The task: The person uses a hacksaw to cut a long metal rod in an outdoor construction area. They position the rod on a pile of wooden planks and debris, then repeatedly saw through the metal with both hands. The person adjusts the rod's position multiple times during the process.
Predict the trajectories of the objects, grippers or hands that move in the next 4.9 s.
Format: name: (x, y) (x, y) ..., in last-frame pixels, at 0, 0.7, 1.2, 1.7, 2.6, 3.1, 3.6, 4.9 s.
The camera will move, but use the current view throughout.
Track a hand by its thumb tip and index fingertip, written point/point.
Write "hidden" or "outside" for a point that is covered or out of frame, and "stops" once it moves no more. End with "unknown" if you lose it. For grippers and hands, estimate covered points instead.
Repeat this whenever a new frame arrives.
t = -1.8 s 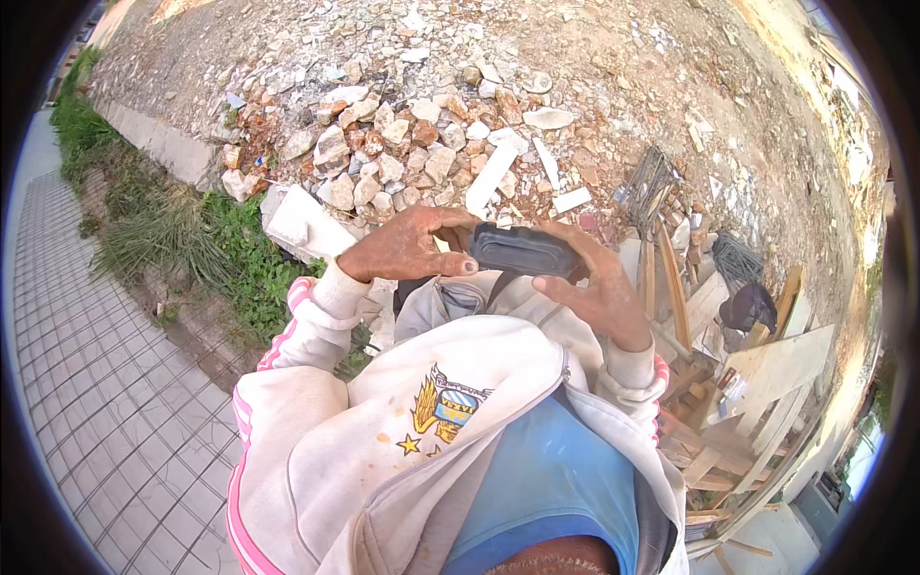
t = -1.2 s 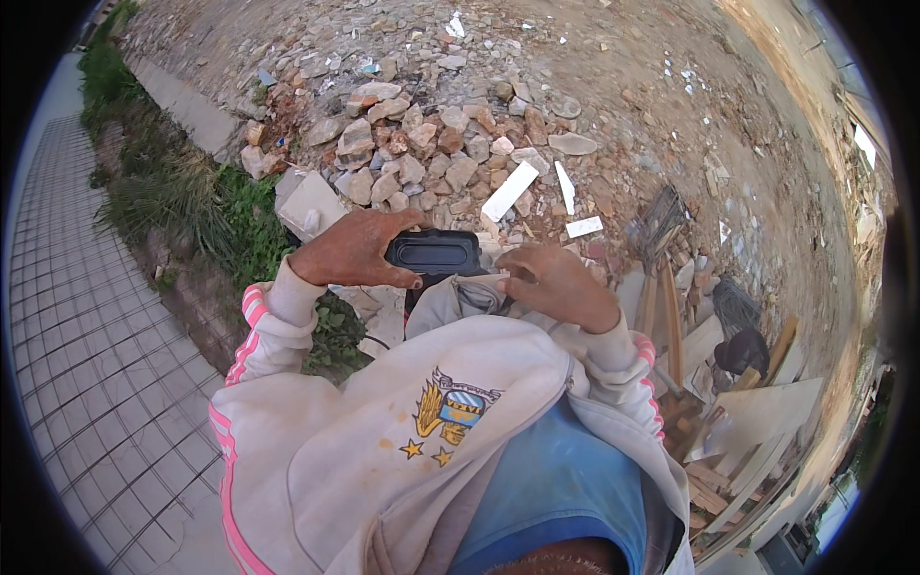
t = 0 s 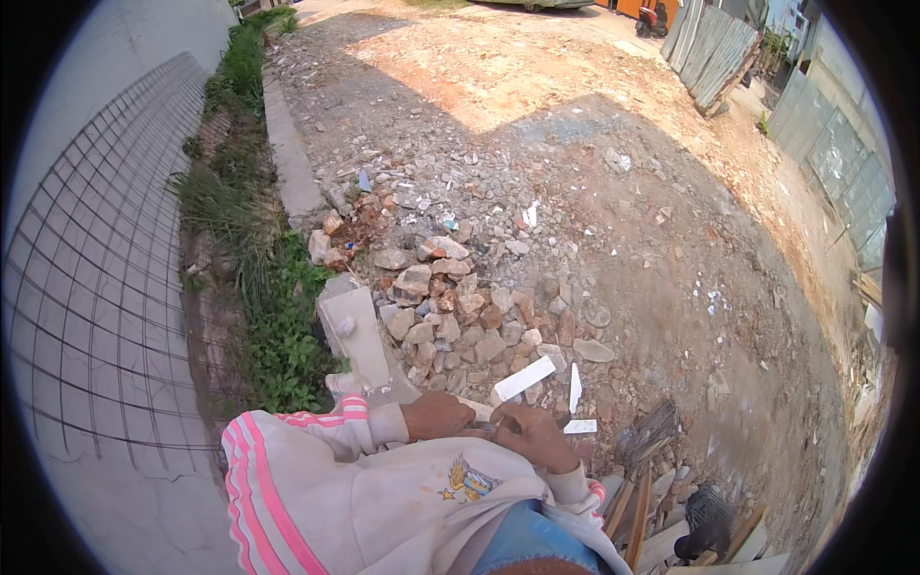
left hand: (480, 441)/(464, 422) (496, 437)/(506, 414) (486, 434)/(504, 423) (492, 427)/(499, 417) (476, 429)/(493, 423) (486, 412)/(495, 413) (591, 529)/(607, 529) (683, 574)/(682, 572)
right hand: (496, 433)/(500, 422) (507, 433)/(511, 420) (509, 436)/(511, 424) (512, 431)/(514, 423) (551, 463)/(555, 459) (576, 537)/(579, 536) outside outside

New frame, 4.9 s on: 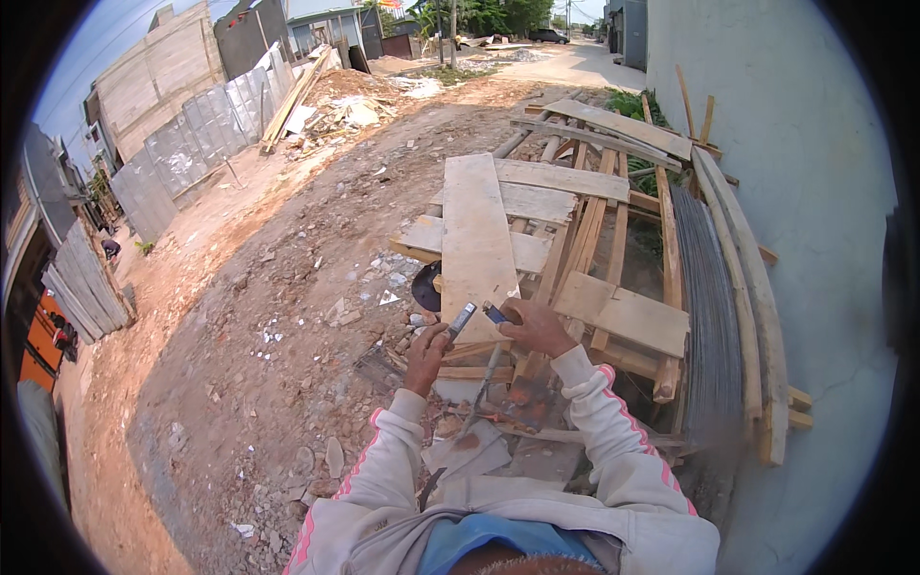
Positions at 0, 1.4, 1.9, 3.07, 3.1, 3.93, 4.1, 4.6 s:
cigarette pack: (460, 321) (484, 463) (489, 461) (461, 439) (462, 439) (489, 447) (530, 451) (543, 508)
blue lighter: (494, 313) (476, 450) (495, 439) (474, 437) (474, 436) (497, 450) (540, 452) (547, 510)
left hand: (442, 334)/(449, 328) (467, 446)/(479, 432) (458, 444)/(481, 437) (468, 448)/(452, 422) (467, 446)/(452, 421) (490, 466)/(493, 458) (528, 515)/(518, 510) (523, 528)/(512, 523)
right hand: (504, 326)/(507, 314) (487, 441)/(481, 432) (503, 424)/(505, 412) (481, 442)/(481, 433) (481, 441)/(482, 433) (507, 452)/(506, 429) (552, 448)/(543, 432) (564, 509)/(555, 493)

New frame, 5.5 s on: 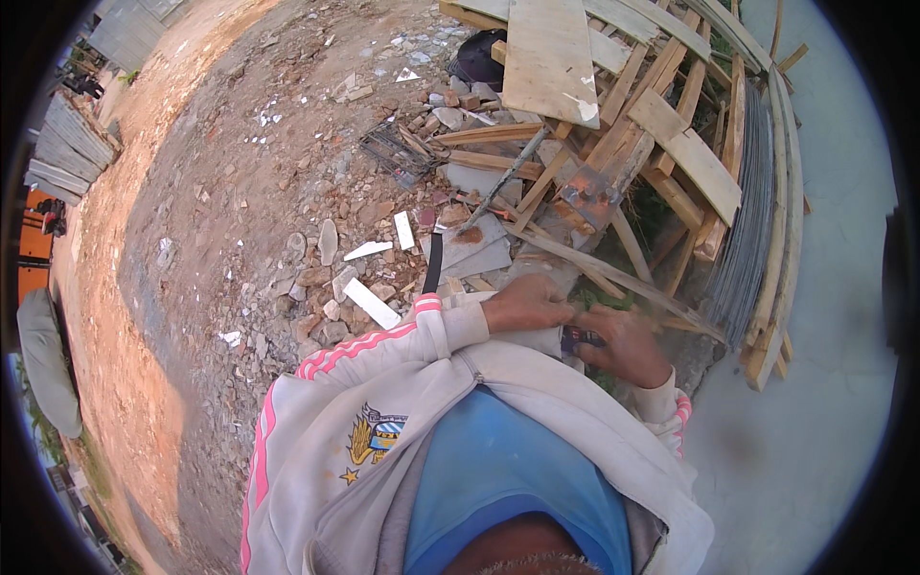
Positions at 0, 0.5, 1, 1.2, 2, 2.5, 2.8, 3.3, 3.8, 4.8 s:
left hand: (564, 315)/(544, 321) (568, 320)/(553, 313) (557, 320)/(551, 317) (546, 319)/(535, 318) (532, 316)/(535, 310) (535, 330)/(534, 335) (536, 360)/(547, 364) (532, 387)/(539, 386) (535, 376)/(535, 375) (519, 273)/(519, 273)
right hand: (586, 351)/(579, 325) (563, 316)/(574, 317) (557, 325)/(562, 314) (547, 348)/(549, 314) (551, 337)/(546, 336) (542, 360)/(540, 363) (549, 364)/(557, 360) (547, 393)/(546, 397) (535, 408)/(543, 404) (692, 278)/(698, 280)

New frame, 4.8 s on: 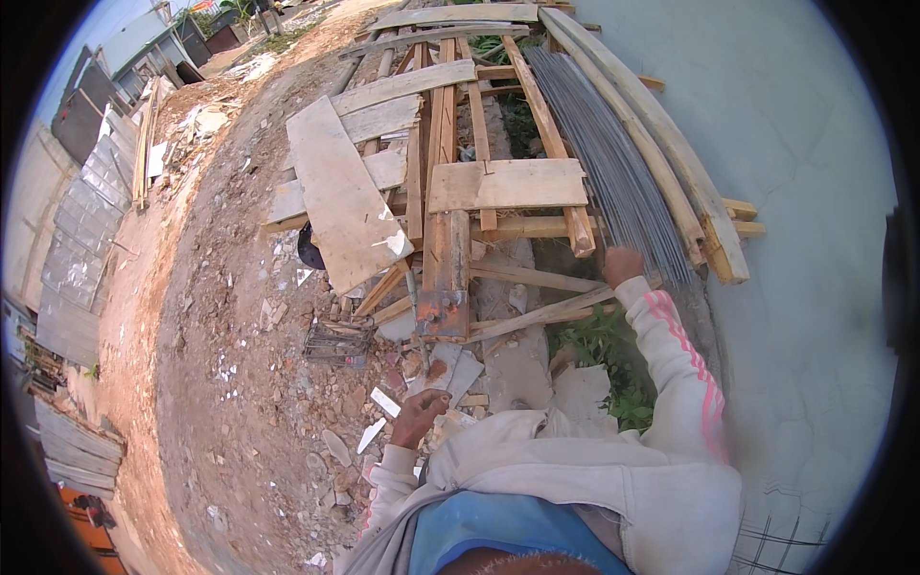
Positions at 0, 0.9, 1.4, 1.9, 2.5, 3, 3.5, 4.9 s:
long thin metal rod: hidden (576, 207) (562, 238) (461, 296) (434, 329) (436, 358) (405, 346) (314, 387)
pale metal bending lever with blue head: (414, 314) (414, 314) (414, 314) (414, 314) (414, 314) (414, 314) (414, 314) (501, 432)
left hand: (445, 401)/(449, 397) (531, 278)/(546, 280) (577, 233)/(582, 242) (459, 377)/(461, 358) (448, 451)/(436, 437) (435, 466)/(434, 468) (400, 486)/(405, 496) (379, 527)/(395, 538)
right hand: (604, 263)/(611, 258) (582, 263)/(581, 272) (571, 330)/(570, 338) (503, 378)/(509, 379) (490, 376)/(503, 372) (484, 393)/(495, 385) (426, 348)/(425, 340) (578, 432)/(575, 422)

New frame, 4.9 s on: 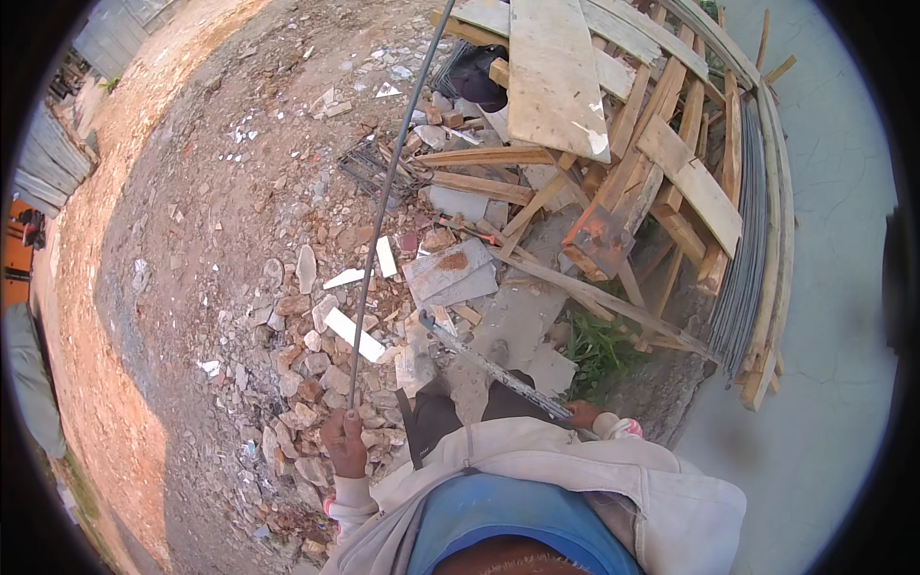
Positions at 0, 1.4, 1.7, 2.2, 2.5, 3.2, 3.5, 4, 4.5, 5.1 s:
long thin metal rod: (382, 204) (542, 253) (552, 249) (550, 249) (553, 251) (560, 246) (561, 242) (563, 260) (542, 291) (524, 307)
pale metal bending lever with blue head: (496, 371) hidden hidden (549, 366) (556, 368) (560, 358) (577, 356) (639, 364) (628, 365) (617, 368)
left hand: (349, 412)/(355, 430) (400, 432)/(392, 439) (421, 441)/(410, 443) (425, 452)/(417, 457) (421, 457)/(414, 451) (423, 453)/(418, 451) (401, 432)/(395, 440) (385, 389)/(382, 390) (400, 390)/(393, 388) (408, 387)/(397, 384)
right hand: (557, 420)/(558, 409) (550, 390)/(558, 388) (552, 390)/(561, 386) (563, 400)/(573, 396) (568, 403)/(579, 398) (575, 397)/(584, 392) (583, 406)/(590, 413) (600, 445)/(600, 451) (588, 460)/(590, 461) (604, 460)/(604, 465)

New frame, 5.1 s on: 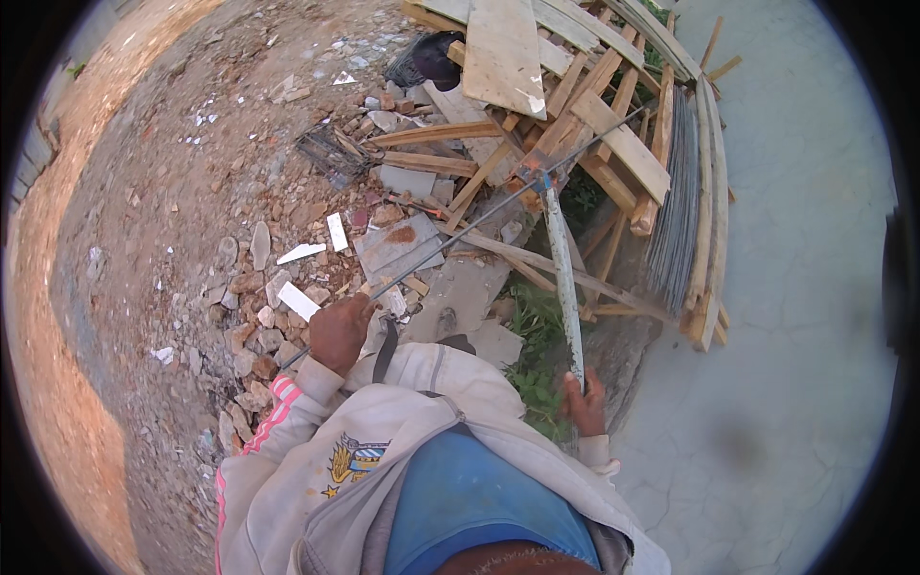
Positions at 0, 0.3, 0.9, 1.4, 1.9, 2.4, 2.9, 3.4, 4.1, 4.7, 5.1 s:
long thin metal rod: (474, 226) (469, 228) (461, 234) (473, 223) (471, 224) (463, 224) (415, 255) (420, 246) (381, 154) (401, 172) (436, 156)
pale metal bending lever with blue head: (565, 280) (562, 280) (566, 272) (563, 271) (559, 281) (566, 318) (572, 325) (572, 319) (513, 344) (521, 362) (492, 381)
left hand: (373, 307)/(362, 307) (375, 308)/(363, 309) (377, 307)/(366, 307) (378, 303)/(366, 305) (373, 288)/(362, 293) (373, 283)/(364, 280) (313, 333)/(310, 318) (296, 339)/(288, 339) (268, 163)/(270, 162) (262, 183)/(252, 188) (283, 132)/(276, 132)
right hand: (568, 375)/(570, 384) (572, 370)/(574, 379) (578, 365)/(578, 373) (573, 361)/(576, 368) (559, 372)/(563, 378) (568, 455)/(576, 456) (572, 454)/(579, 450) (562, 453)/(574, 459) (414, 474)/(426, 488) (422, 482)/(430, 497) (363, 480)/(369, 496)

